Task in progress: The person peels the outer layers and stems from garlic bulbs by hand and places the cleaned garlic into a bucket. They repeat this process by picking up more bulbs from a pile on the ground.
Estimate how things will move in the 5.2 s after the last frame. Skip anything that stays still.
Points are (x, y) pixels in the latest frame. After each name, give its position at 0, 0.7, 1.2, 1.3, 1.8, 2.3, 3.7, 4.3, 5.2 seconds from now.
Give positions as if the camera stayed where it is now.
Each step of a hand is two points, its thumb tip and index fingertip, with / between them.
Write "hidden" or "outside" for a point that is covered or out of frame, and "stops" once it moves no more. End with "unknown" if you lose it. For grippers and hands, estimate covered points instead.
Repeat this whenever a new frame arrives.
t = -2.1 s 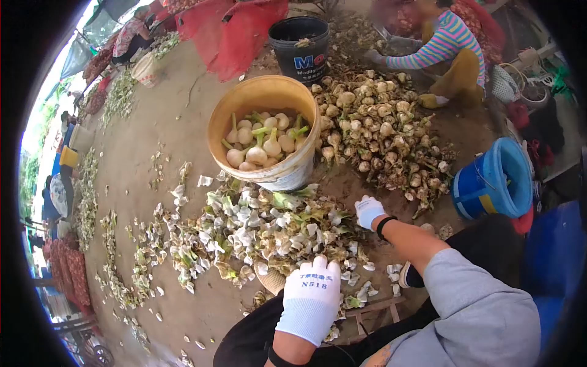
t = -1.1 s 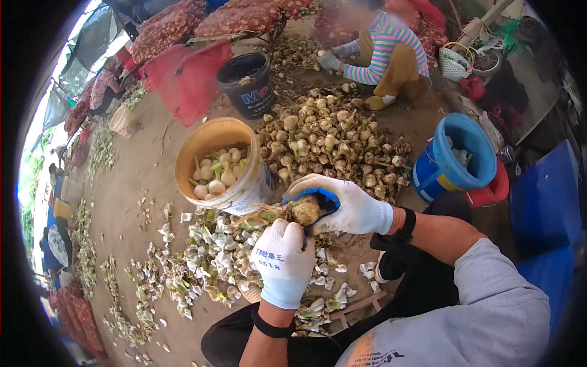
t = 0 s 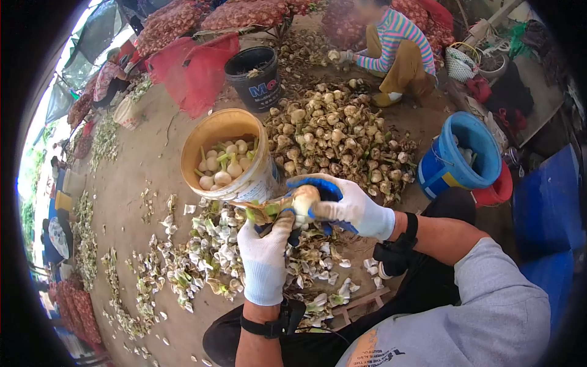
large garlic bulb with green stem: (305, 201) (307, 199) (305, 199) (309, 187) (307, 203) (300, 217) (299, 216) (283, 203) (214, 166)
heap of garlic peels: (225, 248) (225, 248) (225, 248) (225, 248) (225, 248) (225, 248) (225, 248) (225, 248) (241, 247)
left hand: (286, 212)/(282, 204) (287, 217)/(283, 205) (294, 222)/(287, 209) (267, 218)/(262, 209) (283, 231)/(273, 217) (286, 231)/(279, 221) (279, 242)/(270, 221) (286, 239)/(268, 225) (295, 304)/(286, 289)
right hand: (310, 213)/(292, 188) (320, 193)/(302, 200) (314, 179)/(300, 180) (321, 165)/(305, 171) (314, 206)/(305, 185) (307, 224)/(300, 210) (296, 199)/(288, 199) (282, 185)/(281, 195) (310, 230)/(324, 230)

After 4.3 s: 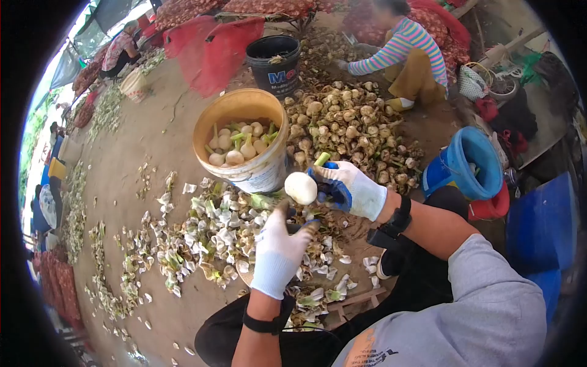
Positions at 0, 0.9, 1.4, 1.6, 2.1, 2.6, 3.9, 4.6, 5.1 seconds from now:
large garlic bulb with green stem: (301, 188) (227, 144) stops
heap of garlic peels: (234, 229) (242, 232) (169, 235) (165, 235) (178, 237) (189, 238) stops
left hand: (312, 222)/(292, 206) (307, 293)/(299, 277) (248, 281)/(241, 269) (283, 296)/(279, 279) (274, 289)/(270, 279) (280, 274)/(267, 259) (324, 212)/(317, 192) (331, 226)/(323, 213) (373, 213)/(375, 188)
right hand: (314, 165)/(309, 176) (314, 222)/(327, 224) (187, 235)/(192, 226) (257, 211)/(264, 212) (196, 245)/(195, 236) (305, 309)/(299, 300) (360, 112)/(364, 109) (350, 177)/(348, 169) (346, 148)/(340, 153)

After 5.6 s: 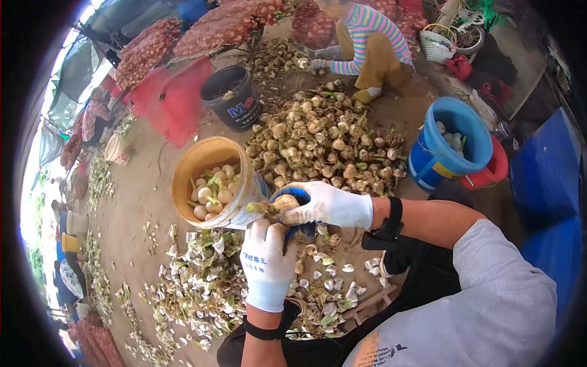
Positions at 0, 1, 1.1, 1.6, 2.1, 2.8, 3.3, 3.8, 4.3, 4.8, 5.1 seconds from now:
garlic bulb with green stem: (286, 206) (291, 182) (290, 190) (281, 211) (284, 202) (293, 190) (288, 212) (290, 226) (284, 210) (231, 174) (214, 185)
left hand: (287, 242)/(281, 232) (283, 229)/(271, 238) (274, 217)/(265, 224) (259, 227)/(260, 216) (259, 225)/(253, 215) (231, 229)/(228, 224) (273, 236)/(263, 220) (259, 228)/(255, 226) (232, 237)/(237, 234) (135, 291)/(139, 275) (142, 291)/(145, 270)
right hand: (281, 218)/(277, 208) (283, 205)/(278, 168) (287, 211)/(278, 169) (278, 234)/(264, 195) (273, 213)/(266, 195) (286, 179)/(278, 179) (285, 231)/(272, 198) (287, 237)/(278, 219) (282, 206)/(276, 200) (230, 175)/(224, 174) (276, 246)/(276, 239)

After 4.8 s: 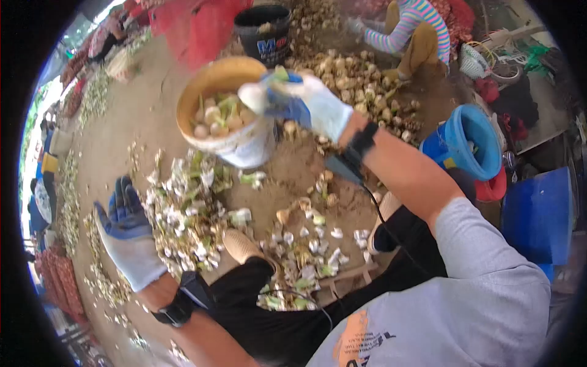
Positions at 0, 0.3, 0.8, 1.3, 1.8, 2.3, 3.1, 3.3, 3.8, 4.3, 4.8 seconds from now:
garlic bulb with green stem: (253, 97) (227, 107) stops
garlic bulb with green stem: (283, 217) (283, 217) (279, 196) (334, 130) (340, 124) (325, 134) (318, 128) (316, 137) (320, 139) (327, 139) (323, 148)
left hand: (106, 208)/(115, 188) (116, 204)/(127, 176) (206, 165)/(212, 162) (339, 169)/(327, 160) (333, 162)/(329, 156) (295, 127)/(293, 134) (290, 144)/(283, 129) (287, 141)/(282, 131) (299, 147)/(289, 136) (206, 178)/(193, 168) (298, 171)/(300, 152)
right hand: (274, 83)/(263, 84) (278, 188)/(279, 181) (273, 204)/(276, 189) (339, 143)/(322, 118) (344, 153)/(328, 96) (327, 162)/(314, 112) (325, 134)/(303, 115) (327, 124)/(307, 121) (319, 126)/(308, 121) (331, 150)/(321, 113) (319, 167)/(308, 132)

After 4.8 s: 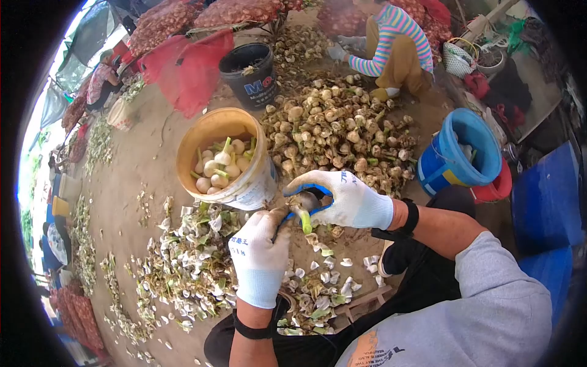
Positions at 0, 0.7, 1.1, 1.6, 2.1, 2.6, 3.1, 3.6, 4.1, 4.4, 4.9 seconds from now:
garlic bulb with green stem: (304, 202) (291, 198) (304, 188) (262, 161) hidden hidden hidden hidden hidden hidden hidden
garlic bulb with green stem: hidden hidden (328, 212) (328, 212) (319, 206) (310, 201) (319, 207) (315, 195) (309, 202) (315, 181) (303, 196)
left hand: (285, 226)/(284, 208) (280, 224)/(272, 216) (218, 216)/(222, 213) (155, 257)/(151, 260) (207, 252)/(202, 251) (290, 257)/(284, 247) (318, 237)/(312, 232) (307, 231)/(302, 223) (304, 234)/(297, 233) (295, 215)/(272, 230) (282, 207)/(280, 203)
right hand: (303, 220)/(289, 189) (300, 198)/(293, 179) (316, 167)/(300, 164) (266, 144)/(265, 146) (328, 210)/(318, 205) (302, 195)/(311, 201) (322, 226)/(305, 200) (322, 219)/(303, 181) (316, 227)/(293, 187) (315, 205)/(301, 167) (306, 208)/(291, 187)

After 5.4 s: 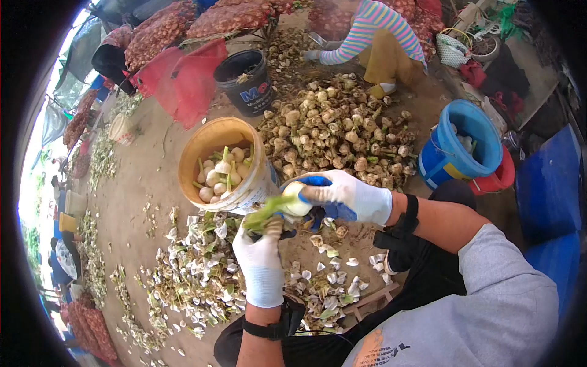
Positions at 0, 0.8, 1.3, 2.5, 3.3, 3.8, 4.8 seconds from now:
garlic bulb with green stem: (296, 199) (301, 201) (296, 214) (281, 196) hidden hidden hidden
small brownish garlic bulb: (342, 232) (342, 232) (342, 232) (342, 232) (334, 236) (315, 220) (304, 209)
left hand: (278, 219)/(272, 210) (227, 246)/(216, 235) (285, 234)/(280, 222) (179, 261)/(173, 263) (235, 250)/(229, 245) (311, 250)/(303, 241) (286, 209)/(285, 210)
right hand: (305, 191)/(287, 189) (305, 214)/(295, 182) (299, 227)/(291, 205) (297, 174)/(287, 171) (330, 238)/(338, 229) (321, 243)/(303, 219) (311, 228)/(293, 192)

